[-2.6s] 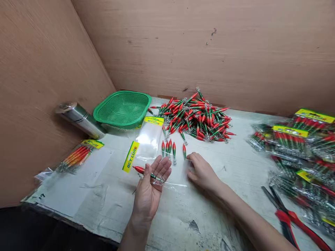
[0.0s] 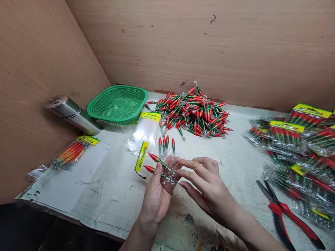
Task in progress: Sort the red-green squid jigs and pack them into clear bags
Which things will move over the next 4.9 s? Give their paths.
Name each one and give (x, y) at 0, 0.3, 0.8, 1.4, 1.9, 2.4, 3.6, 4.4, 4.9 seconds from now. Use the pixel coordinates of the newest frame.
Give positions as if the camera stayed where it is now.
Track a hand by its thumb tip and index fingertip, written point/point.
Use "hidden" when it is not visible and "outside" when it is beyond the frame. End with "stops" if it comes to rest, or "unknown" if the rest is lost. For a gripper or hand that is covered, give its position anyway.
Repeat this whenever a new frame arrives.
clear bag with yellow header: (159, 169) (150, 171) (148, 171) (160, 172) (159, 172) (137, 176) (152, 173) (158, 172) (142, 174)
red-green squid jig: (161, 163) (150, 164) (147, 169) (159, 168) (158, 169) (135, 174) (150, 168) (158, 169) (140, 170)
red-green squid jig: (173, 145) (173, 145) (178, 145) (171, 169) (161, 166) (137, 168) (151, 163) (160, 165) (142, 166)
red-green squid jig: (167, 144) (167, 144) (167, 144) (167, 144) (167, 144) (168, 143) (183, 177) (167, 164) (143, 162)
left hand: (160, 164)/(169, 156) (149, 164)/(152, 154) (145, 166)/(150, 153) (160, 165)/(168, 159) (159, 167)/(167, 160) (134, 170)/(137, 160) (150, 164)/(152, 154) (158, 166)/(161, 155) (141, 168)/(144, 155)
right hand: (182, 179)/(176, 174) (190, 160)/(185, 160) (183, 158)/(180, 159) (194, 185)/(184, 180) (190, 178)/(184, 182) (166, 157)/(164, 154) (204, 186)/(195, 181) (192, 180)/(183, 176) (180, 153)/(178, 152)

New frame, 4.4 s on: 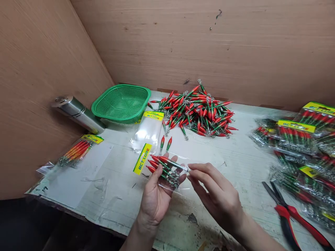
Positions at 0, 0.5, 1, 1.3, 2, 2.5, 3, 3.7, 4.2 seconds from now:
clear bag with yellow header: (161, 171) (145, 173) (148, 172) (155, 169) (165, 173) (172, 175) (176, 177) (203, 176) (203, 174)
red-green squid jig: (161, 168) (143, 169) (147, 169) (153, 167) (162, 171) (169, 173) (175, 178) (192, 175) (203, 173)
red-green squid jig: (163, 164) (145, 165) (148, 165) (155, 163) (165, 167) (172, 170) (179, 174) (208, 178) (207, 173)
red-green squid jig: (170, 163) (146, 161) (150, 161) (158, 159) (168, 163) (176, 167) (184, 172) (215, 177) (214, 174)
red-green squid jig: (169, 144) (169, 144) (177, 145) (199, 187) (183, 166) (186, 166) (190, 168) hidden hidden
left hand: (161, 165)/(163, 154) (144, 167)/(147, 154) (147, 167)/(150, 156) (154, 165)/(157, 153) (165, 168)/(167, 159) (172, 171)/(172, 160) (184, 177)/(189, 172) (213, 206)/(211, 176) (199, 203)/(191, 181)
right hand: (196, 179)/(186, 176) (183, 153)/(181, 152) (177, 158)/(175, 157) (228, 217)/(219, 209) (202, 184)/(194, 184) (208, 186)/(199, 187) (210, 186)/(204, 185) (218, 199)/(215, 202) (209, 210)/(205, 215)

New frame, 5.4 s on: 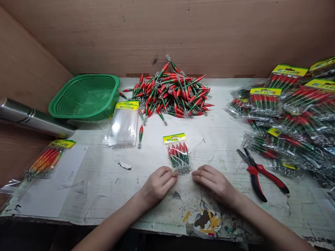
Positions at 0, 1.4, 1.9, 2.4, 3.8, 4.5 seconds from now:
clear bag with yellow header: (177, 154) (180, 153) (329, 70) (321, 93) hidden hidden
red-green squid jig: hidden hidden hidden hidden (144, 109) (153, 113)
red-green squid jig: hidden hidden hidden hidden (166, 125) (188, 124)
left hand: (176, 180)/(180, 182) (182, 165)/(171, 167) unknown
right hand: (197, 179)/(191, 182) (188, 164)/(193, 164) outside/(328, 90) (276, 109)/(277, 108) (160, 131)/(164, 127) (186, 119)/(187, 124)

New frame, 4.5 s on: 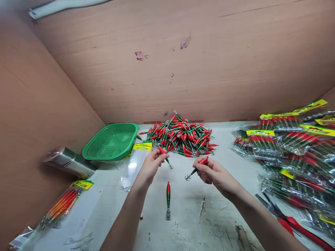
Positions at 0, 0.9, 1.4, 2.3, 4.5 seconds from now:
red-green squid jig: (165, 156) (189, 179) (188, 179) (193, 170) (214, 205)
red-green squid jig: (197, 168) (206, 178) (206, 180) (184, 186) (184, 186)
left hand: (166, 154)/(166, 153) (191, 172)/(194, 172) (192, 173)/(190, 175) (195, 175)/(188, 172) (219, 207)/(216, 209)
right hand: (195, 164)/(196, 168) (203, 173)/(204, 179) (203, 172)/(207, 180) (225, 194)/(235, 214) outside

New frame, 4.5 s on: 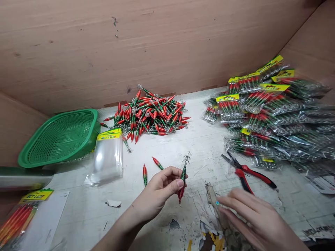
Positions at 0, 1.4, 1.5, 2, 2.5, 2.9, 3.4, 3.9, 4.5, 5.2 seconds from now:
red-green squid jig: (183, 180) (163, 166) stops
red-green squid jig: hidden (126, 139) (126, 141) (149, 165) (157, 163) (174, 161) stops
red-green squid jig: hidden hidden hidden hidden hidden hidden hidden hidden (159, 137) (160, 145)
red-green squid jig: hidden hidden hidden hidden hidden hidden (165, 113) (179, 101) (176, 133) (170, 144)
left hand: (186, 182)/(185, 183) (128, 138)/(123, 138) (128, 142)/(123, 141) (148, 162)/(149, 161) (94, 246)/(108, 215) (122, 157)/(122, 149) (153, 107)/(157, 106) (155, 105)/(159, 110) (163, 142)/(165, 136) (164, 149)/(168, 144)
right hand: (227, 218)/(217, 208) (159, 162)/(168, 167) (159, 161)/(168, 166) (140, 154)/(148, 158) (147, 154)/(158, 156) (165, 156)/(175, 158) (171, 118)/(168, 122) (181, 97)/(180, 98) (179, 118)/(176, 121) (172, 130)/(168, 133)

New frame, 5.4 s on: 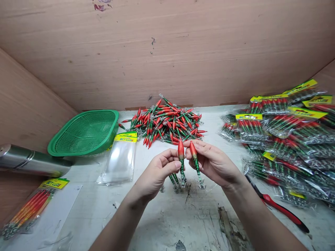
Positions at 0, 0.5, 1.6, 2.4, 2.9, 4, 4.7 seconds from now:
red-green squid jig: (181, 159) (172, 161) hidden hidden (156, 177) stops
red-green squid jig: (195, 160) (194, 161) (182, 174) stops
red-green squid jig: hidden hidden (197, 133) (189, 136) (161, 155) (154, 174) (154, 174)
red-green squid jig: hidden hidden (207, 130) (216, 137) (202, 163) (193, 174) (193, 174)
red-green squid jig: hidden hidden hidden hidden hidden (190, 116) (205, 117)
left hand: (184, 164)/(185, 159) (172, 163)/(172, 161) (192, 135)/(191, 132) (180, 136)/(180, 129) (162, 151)/(163, 148) (173, 116)/(176, 118) (170, 101)/(171, 96)
right hand: (194, 145)/(187, 146) (187, 148)/(183, 152) (205, 133)/(207, 136) (221, 125)/(211, 131) (191, 156)/(197, 154) (190, 120)/(193, 122) (211, 111)/(212, 116)

